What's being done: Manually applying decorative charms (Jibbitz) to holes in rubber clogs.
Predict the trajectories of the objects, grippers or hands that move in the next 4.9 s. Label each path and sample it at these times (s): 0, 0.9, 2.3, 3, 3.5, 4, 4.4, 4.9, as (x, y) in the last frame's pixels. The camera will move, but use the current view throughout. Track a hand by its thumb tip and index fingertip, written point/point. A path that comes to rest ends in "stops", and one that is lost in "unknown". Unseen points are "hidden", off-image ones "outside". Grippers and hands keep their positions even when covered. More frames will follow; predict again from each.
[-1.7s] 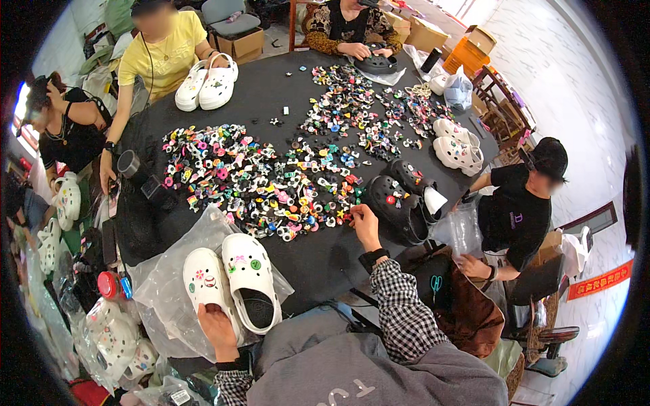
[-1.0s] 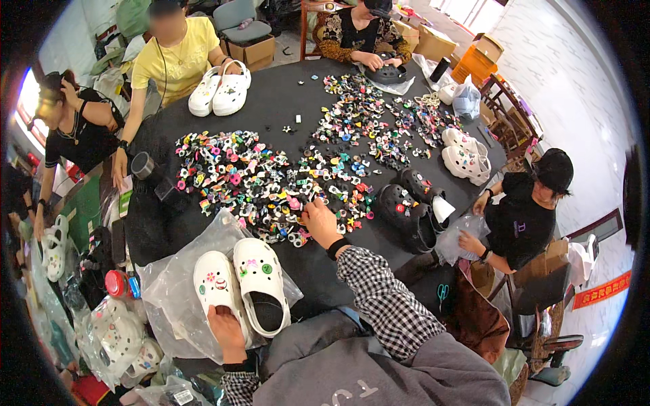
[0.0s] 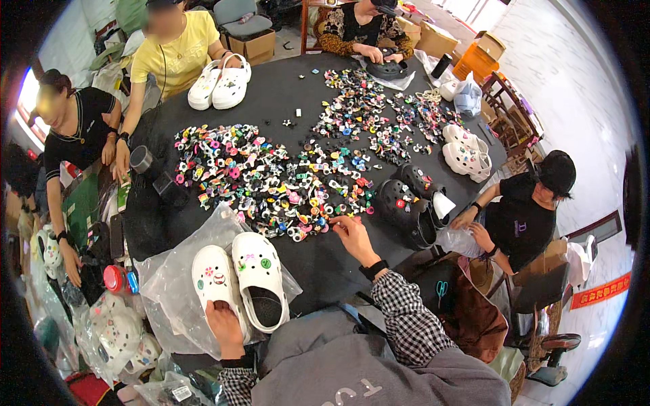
right hand: (336, 228)/(337, 223) (338, 229)/(343, 225) (337, 230)/(339, 226) (333, 226)/(332, 219) (291, 219)/(285, 212) (308, 192)/(304, 183) (270, 225)/(262, 217) (297, 200)/(291, 193)

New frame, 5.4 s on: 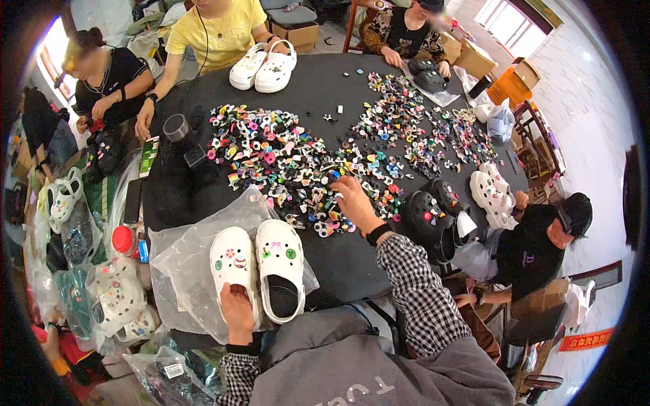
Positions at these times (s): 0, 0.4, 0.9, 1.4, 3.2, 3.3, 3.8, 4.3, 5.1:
right hand: (339, 197)/(334, 188) (331, 233)/(330, 224) (331, 229)/(331, 222) (331, 221)/(332, 216) (321, 201)/(320, 197) (317, 199)/(317, 195) (313, 199)/(313, 194) (314, 203)/(315, 194) (319, 197)/(318, 189)

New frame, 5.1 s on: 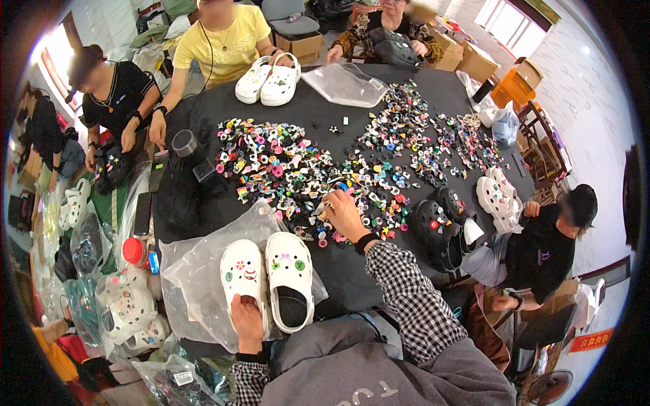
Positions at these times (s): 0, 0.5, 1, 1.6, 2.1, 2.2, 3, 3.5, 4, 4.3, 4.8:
right hand: (328, 208)/(327, 200) (304, 191)/(292, 181) (332, 204)/(324, 194) (336, 204)/(329, 197) (325, 218)/(317, 208) (325, 219)/(317, 210) (323, 203)/(325, 200) (312, 205)/(319, 192) (339, 229)/(346, 217) (365, 241)/(376, 230) (394, 235)/(405, 228)

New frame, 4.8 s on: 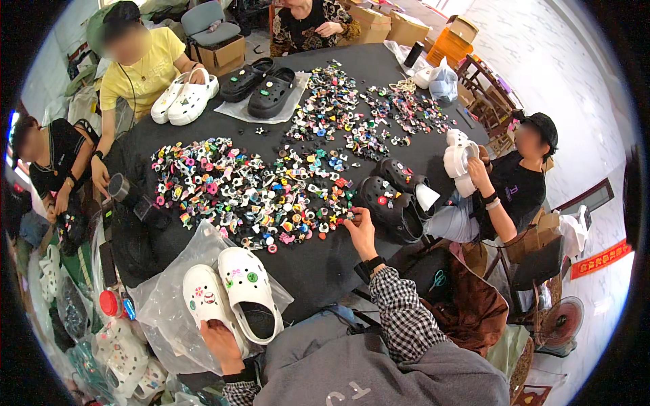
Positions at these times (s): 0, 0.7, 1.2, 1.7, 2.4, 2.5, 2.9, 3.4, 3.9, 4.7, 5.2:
right hand: (345, 220)/(355, 210) (349, 205)/(357, 194) (341, 201)/(347, 190) (337, 202)/(345, 191) (284, 197)/(282, 183) (276, 197)/(276, 181) (268, 198)/(265, 184) (276, 224)/(263, 214) (291, 219)/(282, 210) (277, 201)/(272, 198) (267, 199)/(272, 195)

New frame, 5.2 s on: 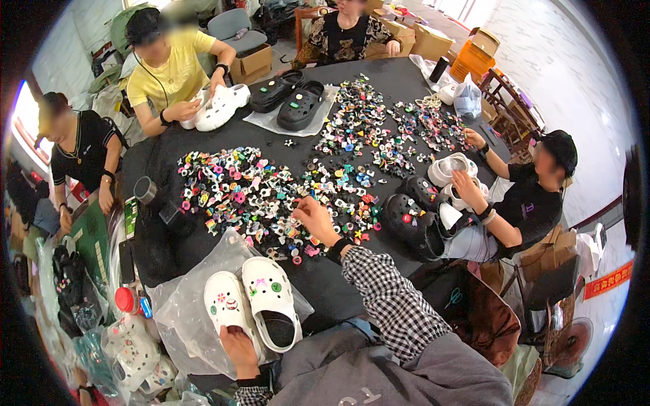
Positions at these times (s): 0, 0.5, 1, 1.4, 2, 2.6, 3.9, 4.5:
small pink shoe charm: (295, 215) (305, 216) (301, 229) (291, 244) (270, 275) (290, 247) hidden hidden
right hand: (296, 211)/(300, 207) (308, 218)/(306, 212) (307, 226)/(307, 222) (295, 242)/(294, 237) (279, 272)/(272, 266) (292, 246)/(291, 242) (318, 211)/(313, 193) (321, 210)/(321, 199)

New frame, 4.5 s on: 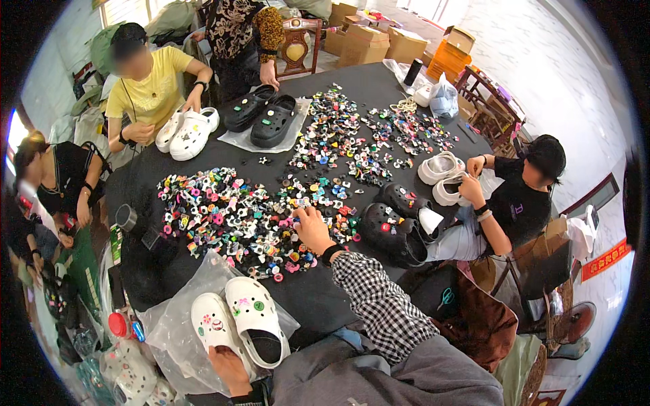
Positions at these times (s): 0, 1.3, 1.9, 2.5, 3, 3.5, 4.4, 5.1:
right hand: (298, 226)/(297, 215) (307, 211)/(302, 204) (289, 206)/(286, 202) (298, 196)/(295, 194) (302, 197)/(301, 195) (302, 206)/(299, 197) (299, 211)/(299, 205) (327, 209)/(326, 204)

